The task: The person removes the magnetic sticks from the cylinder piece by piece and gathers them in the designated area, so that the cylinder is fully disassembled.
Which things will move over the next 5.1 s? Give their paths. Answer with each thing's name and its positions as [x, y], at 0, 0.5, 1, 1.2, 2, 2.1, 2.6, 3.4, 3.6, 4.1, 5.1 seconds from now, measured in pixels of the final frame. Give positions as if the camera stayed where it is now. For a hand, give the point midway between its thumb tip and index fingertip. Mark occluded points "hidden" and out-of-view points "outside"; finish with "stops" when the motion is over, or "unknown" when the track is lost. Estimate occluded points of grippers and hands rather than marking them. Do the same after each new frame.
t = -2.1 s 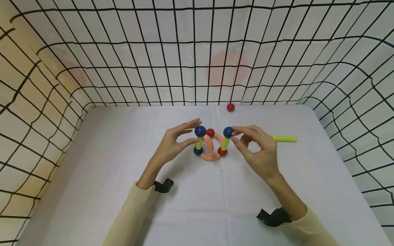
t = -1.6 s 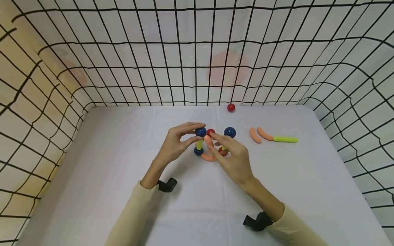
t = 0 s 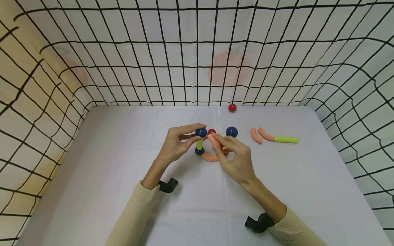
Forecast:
curved orange magnetic stick: [214, 141] [235, 128] [256, 123] [253, 128] [246, 139] stops
right hand: [216, 142] [235, 128] [255, 121] [253, 127] [248, 138] [249, 139] [249, 139] [251, 134] [251, 120] [208, 131] [201, 134]

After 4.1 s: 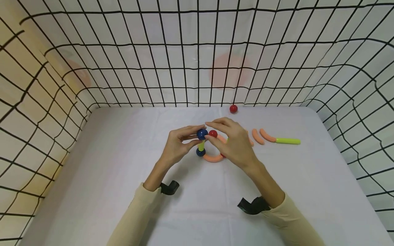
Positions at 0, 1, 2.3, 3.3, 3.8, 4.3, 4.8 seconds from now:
blue magnetic ball: [202, 134] [202, 134] [248, 107] [243, 108] stops
right hand: [210, 132] [203, 135] [250, 106] [246, 107] [246, 107] [249, 106] [255, 102]

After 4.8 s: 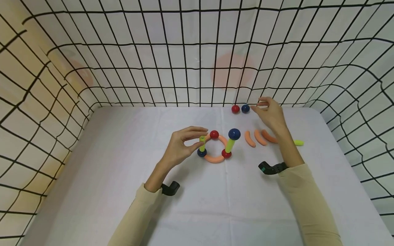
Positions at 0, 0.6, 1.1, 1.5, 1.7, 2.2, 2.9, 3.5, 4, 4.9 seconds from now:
blue magnetic ball: [235, 134] [235, 134] [235, 134] [235, 134] [235, 134] [235, 134] [232, 141] [223, 145] [223, 145] [238, 128]
straight lime-green magnetic stick: [230, 146] [230, 146] [230, 146] [230, 146] [230, 146] [230, 146] [227, 151] [219, 156] stops
straight lime-green magnetic stick: [202, 143] [202, 143] [202, 143] [202, 143] [202, 143] [202, 143] [200, 142] [197, 136] stops
left hand: [209, 140] [217, 136] [227, 136] [212, 133] [201, 141] [208, 150] [204, 147] [194, 138] [219, 146] [225, 151]
right hand: [257, 102] [245, 118] [237, 136] [237, 142] [233, 144] [228, 148] [231, 155] [232, 151] [223, 145] [240, 129]

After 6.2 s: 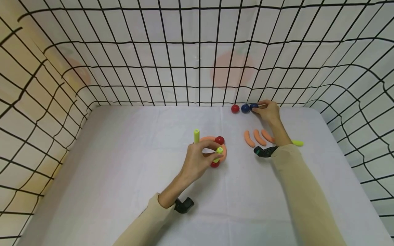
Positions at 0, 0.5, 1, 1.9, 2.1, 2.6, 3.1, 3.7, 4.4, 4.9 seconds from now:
straight lime-green magnetic stick: [219, 154] [219, 155] [218, 155] [223, 157] [225, 158] [227, 160] [245, 146] [295, 143] [293, 149] [293, 149]
left hand: [225, 153] [225, 153] [224, 153] [219, 161] stops
right hand: [257, 107] [258, 106] [244, 112] [227, 158] [229, 159] [228, 163] [250, 147] [301, 142] [298, 150] [297, 149]

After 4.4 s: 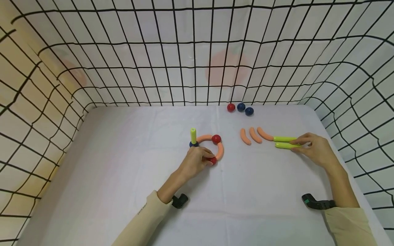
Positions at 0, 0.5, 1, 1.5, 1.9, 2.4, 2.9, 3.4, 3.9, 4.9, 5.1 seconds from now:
straight lime-green magnetic stick: [193, 136] [193, 136] [193, 136] [193, 136] [193, 136] [193, 136] [196, 143] [202, 149] [202, 148] [215, 153] [217, 150]
left hand: [216, 159] [216, 160] [215, 158] [190, 147] [193, 143] [196, 144] [198, 151] [202, 157] [206, 156] stops
right hand: [293, 146] [292, 146] [292, 146] [285, 138] [230, 150] [213, 158] [222, 152] [224, 144] [201, 150] [219, 154] [223, 150]

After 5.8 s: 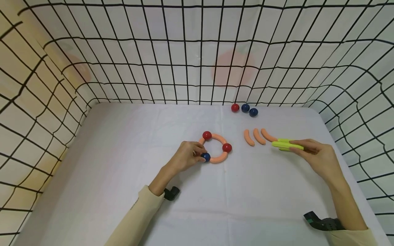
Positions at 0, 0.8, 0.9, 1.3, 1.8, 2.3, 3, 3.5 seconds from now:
straight lime-green magnetic stick: [288, 145] [298, 155] stops
right hand: [293, 146] [304, 155] [304, 155] [304, 155] [298, 148] [251, 139] [217, 156] [215, 160]

